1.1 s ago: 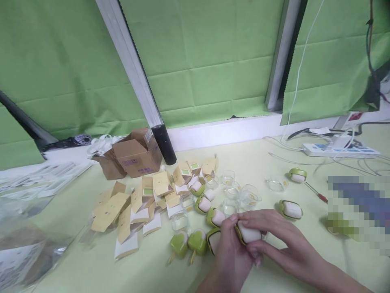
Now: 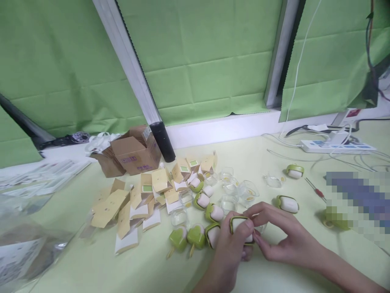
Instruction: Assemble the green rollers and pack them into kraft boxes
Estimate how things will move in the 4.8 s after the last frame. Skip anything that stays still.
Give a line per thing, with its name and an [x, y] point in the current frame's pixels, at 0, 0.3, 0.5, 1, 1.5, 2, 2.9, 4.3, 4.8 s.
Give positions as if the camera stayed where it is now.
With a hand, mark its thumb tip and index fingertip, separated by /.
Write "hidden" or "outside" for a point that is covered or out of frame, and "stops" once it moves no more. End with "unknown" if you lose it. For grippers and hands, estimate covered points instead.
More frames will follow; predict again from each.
green roller shell with loop: [241, 228] [252, 234] [266, 180] [277, 204] [290, 232] stops
white roller insert: [243, 228] [252, 234] [276, 182] [277, 196] [278, 211] [279, 229] stops
green roller shell with loop: [336, 218] [336, 218] [336, 218] [336, 218] [336, 218] [346, 232] [243, 221] [244, 217] [301, 189]
white roller insert: [208, 190] [208, 190] [208, 190] [208, 190] [211, 181] [221, 190] [251, 216] [242, 216] [298, 187]
left hand: [252, 219]/[244, 222] [243, 214]/[248, 217] [239, 210]/[252, 219] [267, 242]/[261, 248] [270, 250]/[262, 250] [294, 283]/[292, 273] [240, 214]/[243, 206] [245, 215]/[247, 207] [245, 258]/[235, 228]
right hand: [259, 232]/[255, 233] [252, 251]/[239, 218] [266, 188]/[264, 171] [233, 179]/[225, 177] [216, 189]/[215, 178] [342, 221]/[336, 207] [252, 226]/[242, 207] [257, 231]/[246, 195] [293, 199]/[290, 180]

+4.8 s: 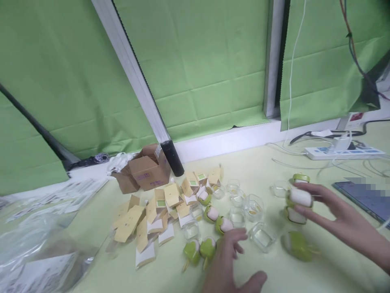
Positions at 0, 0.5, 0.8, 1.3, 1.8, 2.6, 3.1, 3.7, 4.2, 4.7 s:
green roller shell with loop: [298, 245] [298, 245] [294, 236] [287, 222] [288, 226] [292, 234] stops
green roller shell with loop: [299, 199] [307, 208] [297, 197] stops
white roller insert: [300, 197] hidden hidden hidden hidden [288, 194] stops
green roller with yellow loop: [191, 251] [202, 238] [218, 216] [220, 209] [223, 202] stops
green roller with yellow loop: [207, 249] [220, 241] [233, 222] [236, 205] stops
green roller with white insert: [227, 247] [227, 247] [253, 225] [249, 213] stops
green roller with pinkish insert: [224, 225] [224, 225] [240, 208] [247, 197] stops
green roller with pinkish insert: [211, 214] [211, 214] [219, 203] [220, 196] [221, 191] [221, 191] [221, 191] [221, 191] [221, 191] hidden
clear plastic cover: [262, 237] [262, 237] [271, 230] [269, 212] hidden hidden [268, 215] hidden hidden hidden
kraft box with green label: hidden hidden hidden [169, 198] [186, 200] [226, 206] [226, 210] [231, 221] [198, 239] [157, 261]
left hand: [255, 267]/[244, 239] [237, 257]/[220, 229] [249, 236]/[232, 212] [240, 220]/[218, 189] unknown
right hand: [297, 209]/[293, 190] [295, 226]/[294, 201] [272, 241]/[269, 207] [267, 224]/[267, 193] [251, 234]/[238, 221] [239, 234]/[238, 218] [236, 235]/[234, 210] [255, 222]/[246, 207] [206, 167]/[208, 163] [220, 164]/[220, 155]

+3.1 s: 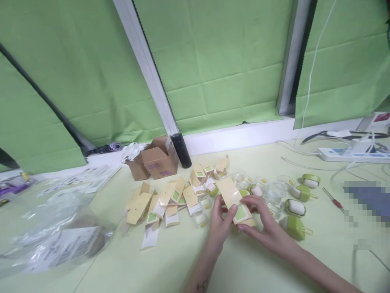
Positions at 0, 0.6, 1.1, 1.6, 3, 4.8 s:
kraft box with green label: [233, 201] [239, 211] [207, 225] [169, 243] stops
kraft box with green label: [221, 165] [221, 165] [218, 169] [225, 169] [236, 198] [173, 216]
kraft box with green label: [208, 169] [208, 169] [208, 169] [208, 169] [208, 169] [228, 173]
kraft box with green label: hidden hidden [196, 177] [196, 177] [196, 177] [221, 190]
left hand: [235, 205]/[231, 194] [244, 224]/[230, 197] unknown
right hand: [241, 224]/[242, 202] [262, 214]/[253, 200] [214, 161]/[216, 157] [229, 158]/[230, 149] [251, 225]/[248, 224] [233, 188]/[234, 169]

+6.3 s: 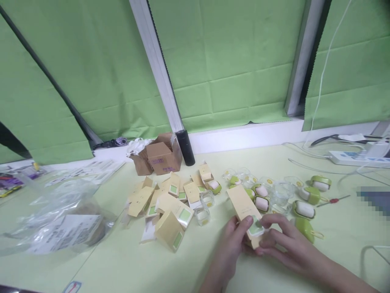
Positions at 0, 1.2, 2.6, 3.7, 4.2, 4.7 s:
kraft box with green label: [246, 214] [205, 232] stops
kraft box with green label: [205, 173] [239, 176] [262, 208] hidden hidden hidden
kraft box with green label: [193, 194] [193, 194] [193, 194] [194, 172] [256, 192] [249, 204]
left hand: [251, 218]/[254, 215] [246, 215]/[224, 197] [280, 213]/[260, 203] unknown
right hand: [261, 247]/[267, 247] [243, 167]/[240, 158] [285, 207]/[275, 203] [196, 166]/[198, 161] [269, 198]/[257, 179] [279, 236]/[259, 239]

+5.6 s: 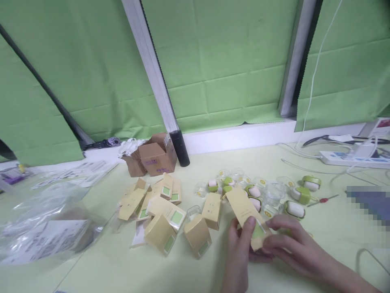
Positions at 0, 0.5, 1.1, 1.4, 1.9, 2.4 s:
kraft box with green label: [168, 212] [168, 212] [168, 212] [168, 212] [198, 160] [241, 176]
kraft box with green label: [247, 216] [252, 216] [255, 168] stops
left hand: [250, 217]/[247, 211] [265, 227]/[254, 214] [154, 241]/[148, 224] [160, 181]/[157, 181] [199, 171]/[181, 153] [243, 181]/[227, 170]
right hand: [270, 243]/[266, 246] [267, 243]/[267, 205] [255, 164]/[259, 160] [263, 173]/[266, 157] [255, 227]/[248, 216] [268, 216]/[257, 211]

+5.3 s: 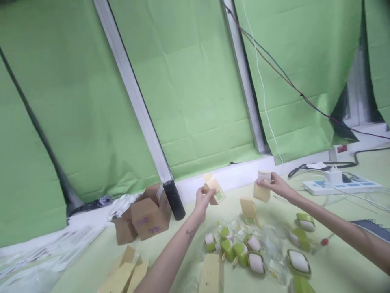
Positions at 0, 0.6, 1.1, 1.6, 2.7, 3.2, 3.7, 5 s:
kraft box with green label: [211, 274] [211, 274] [211, 274] [211, 274] [211, 274] [171, 237] [157, 270] [163, 266]
kraft box with green label: [263, 187] [267, 208] [268, 207] [265, 214] stops
kraft box with green label: [168, 265] [168, 265] [168, 265] [168, 265] [171, 267] [126, 264] outside outside
right hand: [259, 180]/[263, 176] [268, 205]/[262, 190] [271, 203]/[263, 191] outside/[210, 248] [233, 284]/[204, 273] [179, 243]/[171, 223] [171, 269]/[152, 247] outside

